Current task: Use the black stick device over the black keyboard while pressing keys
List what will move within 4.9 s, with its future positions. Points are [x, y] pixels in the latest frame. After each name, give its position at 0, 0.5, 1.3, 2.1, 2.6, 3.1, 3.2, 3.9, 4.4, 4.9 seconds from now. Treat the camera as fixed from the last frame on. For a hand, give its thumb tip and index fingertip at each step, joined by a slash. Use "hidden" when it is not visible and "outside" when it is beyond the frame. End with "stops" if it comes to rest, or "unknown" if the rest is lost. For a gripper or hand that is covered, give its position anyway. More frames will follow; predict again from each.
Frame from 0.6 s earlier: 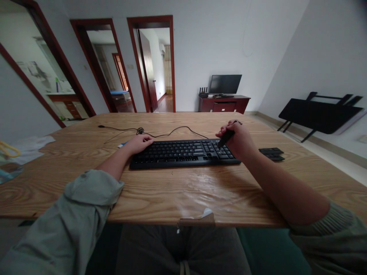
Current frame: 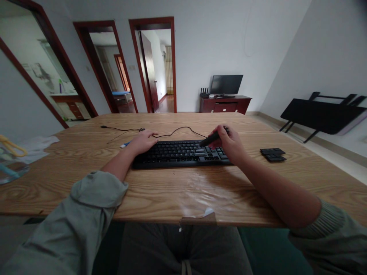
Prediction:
black stick device: [213, 137] [209, 137] [204, 146] [205, 144] stops
left hand: [160, 140]/[160, 137] [198, 150]/[197, 137] [186, 140]/[184, 135] [184, 140]/[181, 131] [183, 139]/[180, 133] [185, 142]/[183, 133] stops
right hand: [218, 125]/[214, 133] [222, 121]/[212, 132] [202, 151]/[199, 146] [203, 149]/[199, 146] stops

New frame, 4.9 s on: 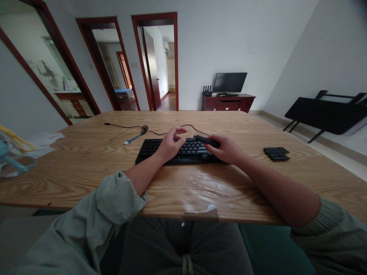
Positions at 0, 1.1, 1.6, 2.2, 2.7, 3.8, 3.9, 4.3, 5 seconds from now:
black stick device: [208, 141] [222, 140] [229, 139] [231, 142] [233, 143] [229, 139] [225, 139] [222, 141] [227, 141]
left hand: [185, 139]/[186, 131] [195, 151]/[197, 147] [193, 155]/[197, 150] [193, 155]/[197, 151] [193, 156]/[197, 153] [195, 156]/[197, 154] [195, 157]/[198, 154] [198, 157]/[201, 154] [203, 159]/[206, 153]
right hand: [207, 146]/[204, 144] [208, 141]/[207, 142] [215, 141]/[216, 144] [216, 146]/[217, 147] [219, 149]/[219, 148] [214, 141]/[217, 143] [212, 141]/[215, 142] [209, 141]/[212, 142] [212, 139]/[215, 141]

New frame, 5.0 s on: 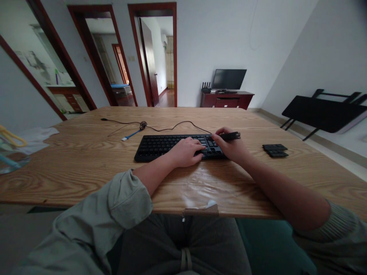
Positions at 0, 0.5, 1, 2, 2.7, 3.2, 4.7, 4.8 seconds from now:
black stick device: [228, 137] [227, 140] [228, 140] [229, 139] [224, 140] [220, 138] [226, 137] [226, 137]
left hand: [203, 155]/[206, 150] [205, 150]/[206, 149] [206, 150]/[207, 152] [197, 141]/[199, 139] [199, 146]/[199, 146] [198, 146]/[196, 147] stops
right hand: [213, 135]/[215, 137] [212, 139]/[214, 139] [214, 142]/[216, 144] [215, 144]/[212, 142] [207, 144]/[206, 142] [204, 144]/[201, 142] [212, 146]/[207, 144] [212, 146]/[206, 144]

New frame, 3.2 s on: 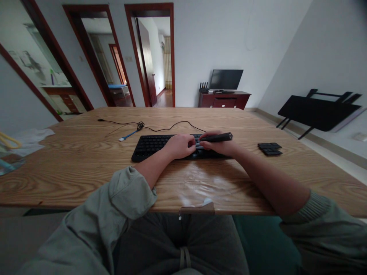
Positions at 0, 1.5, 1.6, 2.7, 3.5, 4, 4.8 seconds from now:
black stick device: [217, 138] [222, 137] [222, 137] [217, 137] [221, 133] [220, 133] [224, 135]
left hand: [195, 146]/[193, 147] [195, 148]/[193, 149] [195, 148]/[193, 149] [194, 146]/[192, 147] [194, 147]/[192, 148] [201, 150]/[202, 148] [201, 149]/[202, 151]
right hand: [200, 144]/[198, 142] [209, 146]/[204, 144] [209, 146]/[203, 143] [207, 147]/[201, 145] [203, 143]/[207, 148] [203, 144]/[206, 147] [210, 140]/[211, 143]

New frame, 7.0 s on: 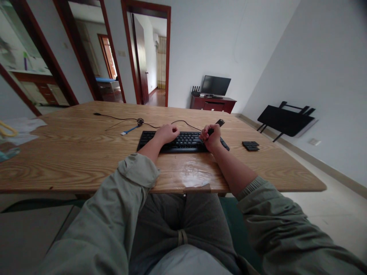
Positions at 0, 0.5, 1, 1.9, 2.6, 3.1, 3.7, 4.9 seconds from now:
left hand: [178, 132]/[176, 135] [179, 132]/[177, 135] [179, 133]/[177, 136] [196, 142]/[196, 142] [203, 140]/[202, 138] [202, 139]/[202, 138] [204, 142]/[204, 138] [196, 144]/[197, 144]

